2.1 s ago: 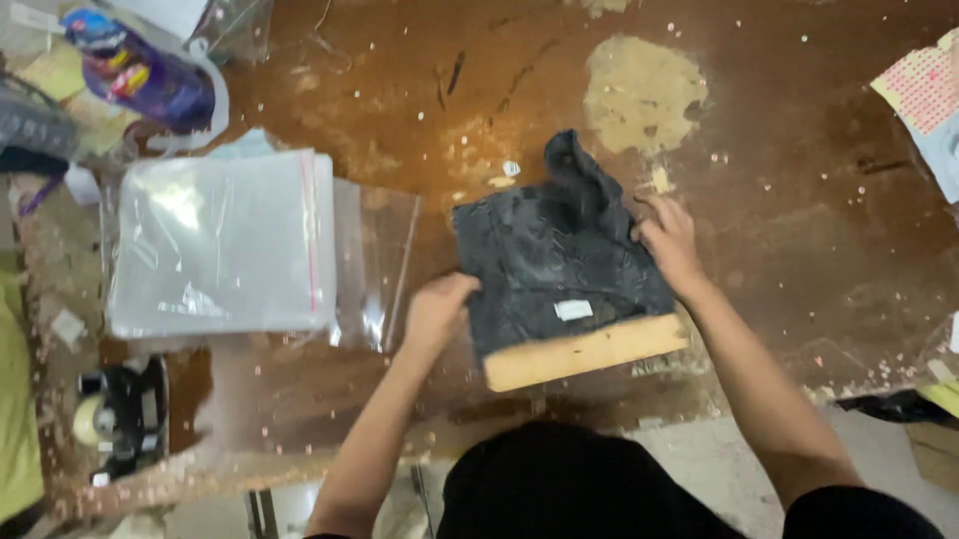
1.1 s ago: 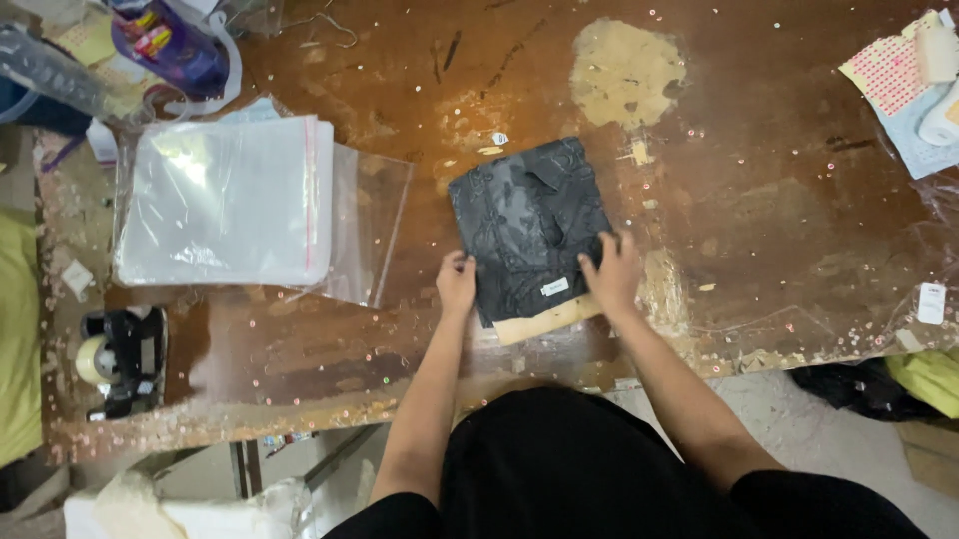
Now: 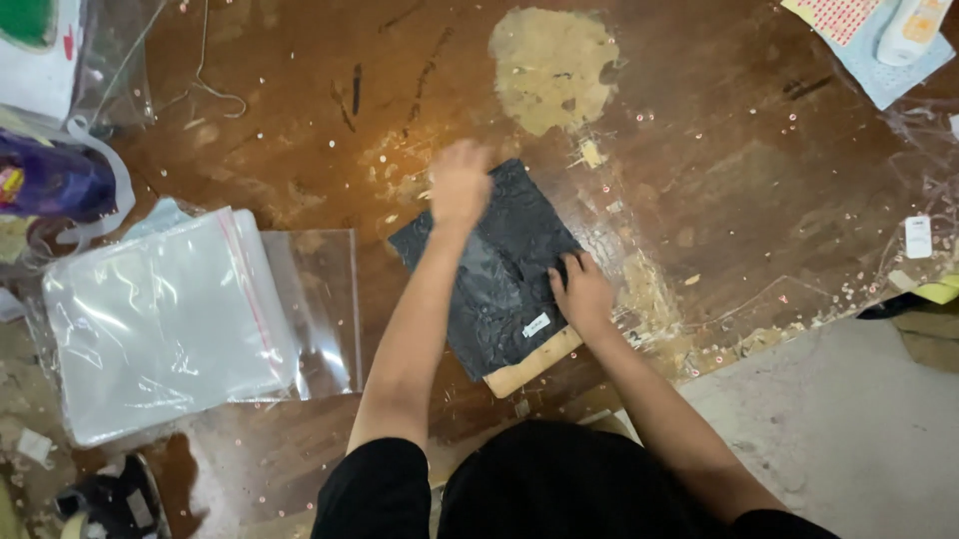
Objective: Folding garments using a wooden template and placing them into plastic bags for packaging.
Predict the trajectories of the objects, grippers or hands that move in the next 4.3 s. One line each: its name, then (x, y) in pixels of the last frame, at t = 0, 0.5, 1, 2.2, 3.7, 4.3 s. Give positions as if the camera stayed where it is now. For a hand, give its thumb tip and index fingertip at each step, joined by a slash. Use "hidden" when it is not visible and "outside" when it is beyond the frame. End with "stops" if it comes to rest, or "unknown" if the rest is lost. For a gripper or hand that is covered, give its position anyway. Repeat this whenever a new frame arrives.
dark grey garment: (491, 266) (497, 277) (498, 280) (533, 373) (601, 383) (643, 360)
wooden folding board: (512, 314) (525, 310) (663, 372) (717, 213) stops
clear plastic bag: (304, 314) (304, 314) (304, 314) (304, 314) (418, 323) (417, 300)
left hand: (481, 171)/(486, 154) (508, 192)/(501, 163) (506, 266)/(498, 236) (489, 407)/(468, 398) (516, 397)/(515, 370) (507, 326)/(504, 296)
right hand: (551, 273)/(563, 258) (563, 359)/(565, 359) (744, 409)/(739, 414) (567, 369)/(582, 325) (595, 392)/(604, 387) (628, 373)/(638, 362)

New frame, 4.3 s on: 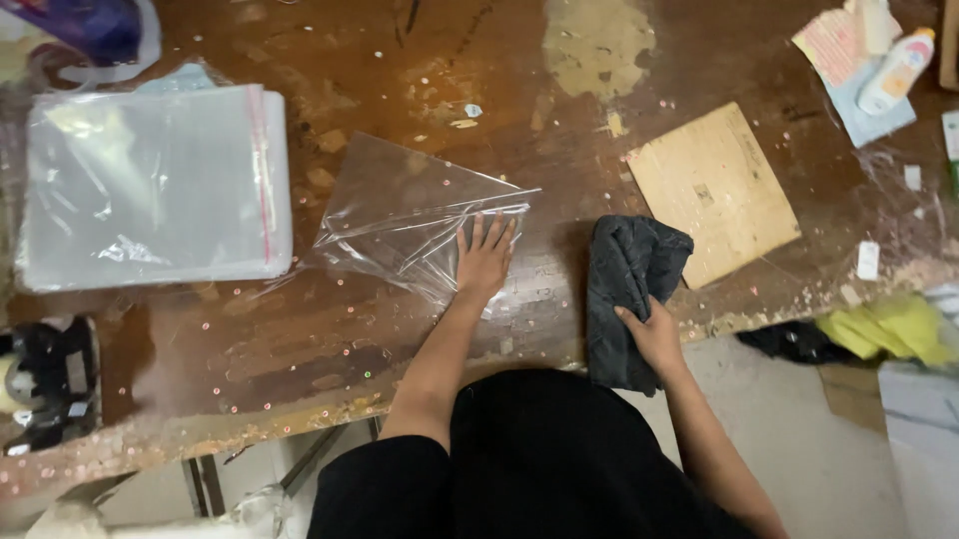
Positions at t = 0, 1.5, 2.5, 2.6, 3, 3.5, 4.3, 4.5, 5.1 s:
dark grey garment: (632, 296) (510, 243) (536, 233) (536, 232) (517, 180) (514, 190) (521, 195) (524, 205) (518, 199)
clear plastic bag: (424, 217) (509, 245) (537, 233) (537, 231) (520, 189) (516, 201) (520, 201) (527, 214) (521, 207)
left hand: (512, 247)/(513, 221) (510, 309)/(496, 279) (576, 305)/(569, 270) (535, 315)/(505, 280) (479, 291)/(446, 246) (513, 286)/(524, 272) (552, 288)/(546, 262) (540, 262)/(538, 239) (547, 276)/(550, 240)
right hand: (618, 305)/(626, 301) (512, 305)/(526, 273) (568, 312)/(539, 327) (576, 322)/(562, 328) (574, 281)/(585, 258) (521, 303)/(526, 277) (508, 242)/(534, 209) (567, 324)/(579, 330) (564, 271)/(576, 252)

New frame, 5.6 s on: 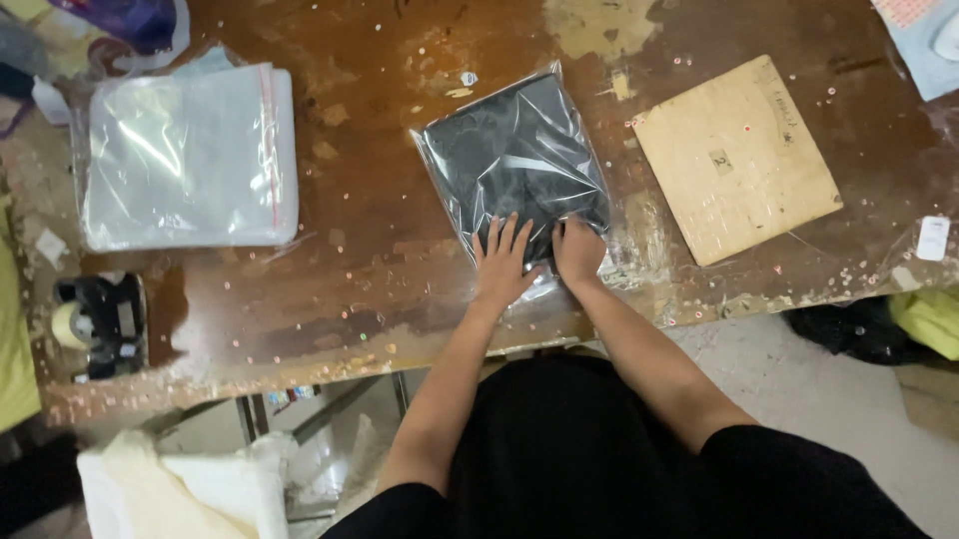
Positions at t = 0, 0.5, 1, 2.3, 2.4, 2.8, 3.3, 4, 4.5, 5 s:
dark grey garment: (512, 168) (520, 176) (520, 177) (520, 177) (520, 177) (520, 179) (518, 183) (506, 188) (511, 194) (498, 150)
clear plastic bag: (514, 178) (525, 185) (525, 185) (525, 185) (523, 188) (524, 191) (521, 195) (507, 200) (512, 203) (499, 155)
left hand: (540, 271)/(531, 221) (539, 262)/(528, 219) (462, 291)/(466, 257) (450, 270)/(454, 277) (469, 277)/(464, 284) (477, 294)/(479, 292) (476, 301)/(478, 294) (436, 289)/(451, 290) (447, 313)/(448, 312) (455, 269)/(459, 269)
right hand: (558, 225)/(565, 234) (624, 269)/(625, 267) (682, 228)/(678, 211) (634, 199)/(637, 202) (595, 227)/(597, 226) (505, 302)/(499, 297) (492, 318)/(492, 307) (750, 247)/(756, 263) (612, 288)/(587, 277) (593, 239)/(595, 237)

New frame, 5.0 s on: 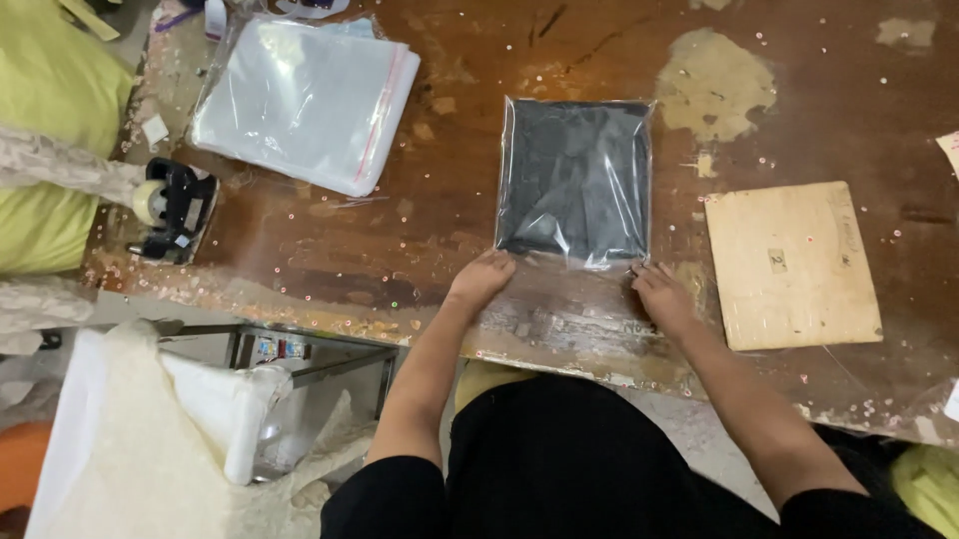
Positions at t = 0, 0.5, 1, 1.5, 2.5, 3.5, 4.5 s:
dark grey garment: (575, 180) (568, 217) (567, 219) (559, 216) hidden hidden hidden
clear plastic bag: (575, 184) (568, 218) (566, 220) (557, 216) hidden hidden hidden
cream lace garment: (147, 449) (147, 449) (147, 449) (147, 449) (147, 449) (147, 449) outside
left hand: (503, 268)/(507, 269) (497, 264)/(488, 267) (493, 264)/(479, 258) (481, 257)/(470, 250) (449, 239)/(447, 222) (451, 383)/(441, 355) outside
right hand: (637, 286)/(639, 285) (622, 286)/(628, 281) (568, 307)/(573, 274) (522, 303)/(510, 280) (547, 136)/(563, 122) (501, 364)/(490, 330) (182, 475)/(189, 452)

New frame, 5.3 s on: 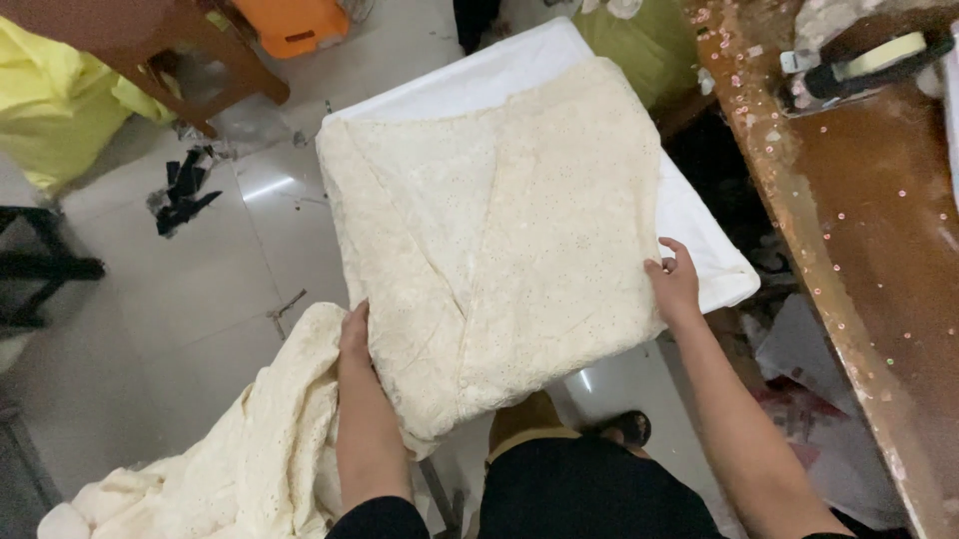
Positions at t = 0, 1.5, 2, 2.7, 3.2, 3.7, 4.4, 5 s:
cream lace garment: (502, 255) outside outside outside outside outside outside outside
left hand: (374, 292)/(363, 300) outside outside outside outside outside outside outside
right hand: (648, 265)/(661, 242) outside unknown

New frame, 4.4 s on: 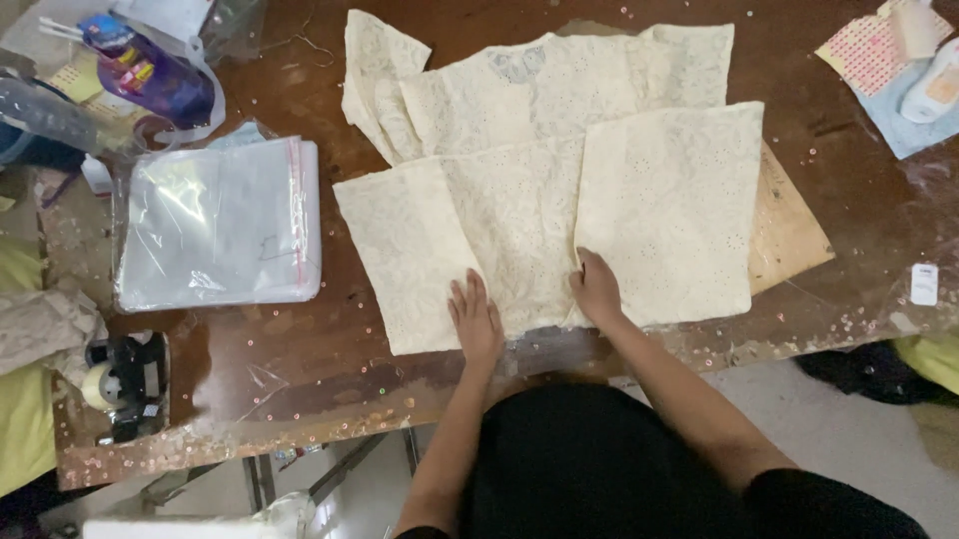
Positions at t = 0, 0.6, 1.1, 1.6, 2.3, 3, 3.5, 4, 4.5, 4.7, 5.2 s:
wooden folding board: (782, 228) (782, 228) (758, 216) (664, 221) (566, 225) (516, 95) stops
cream lace garment: (554, 195) (557, 192) (554, 186) (549, 182) (549, 182) (549, 182) (549, 182) (543, 187) (566, 177) (565, 184) (558, 168)
left hand: (490, 300)/(476, 270) (529, 314)/(512, 286) (385, 298)/(380, 283) (365, 284)/(369, 285) (269, 406)/(255, 399) (497, 263)/(483, 241) (492, 267)/(479, 245) (403, 317)/(386, 324) (510, 296)/(512, 268) (517, 292)/(506, 277) (446, 295)/(427, 283)
right hand: (575, 271)/(579, 249) (737, 215)/(755, 204) (763, 219)/(789, 225) unknown

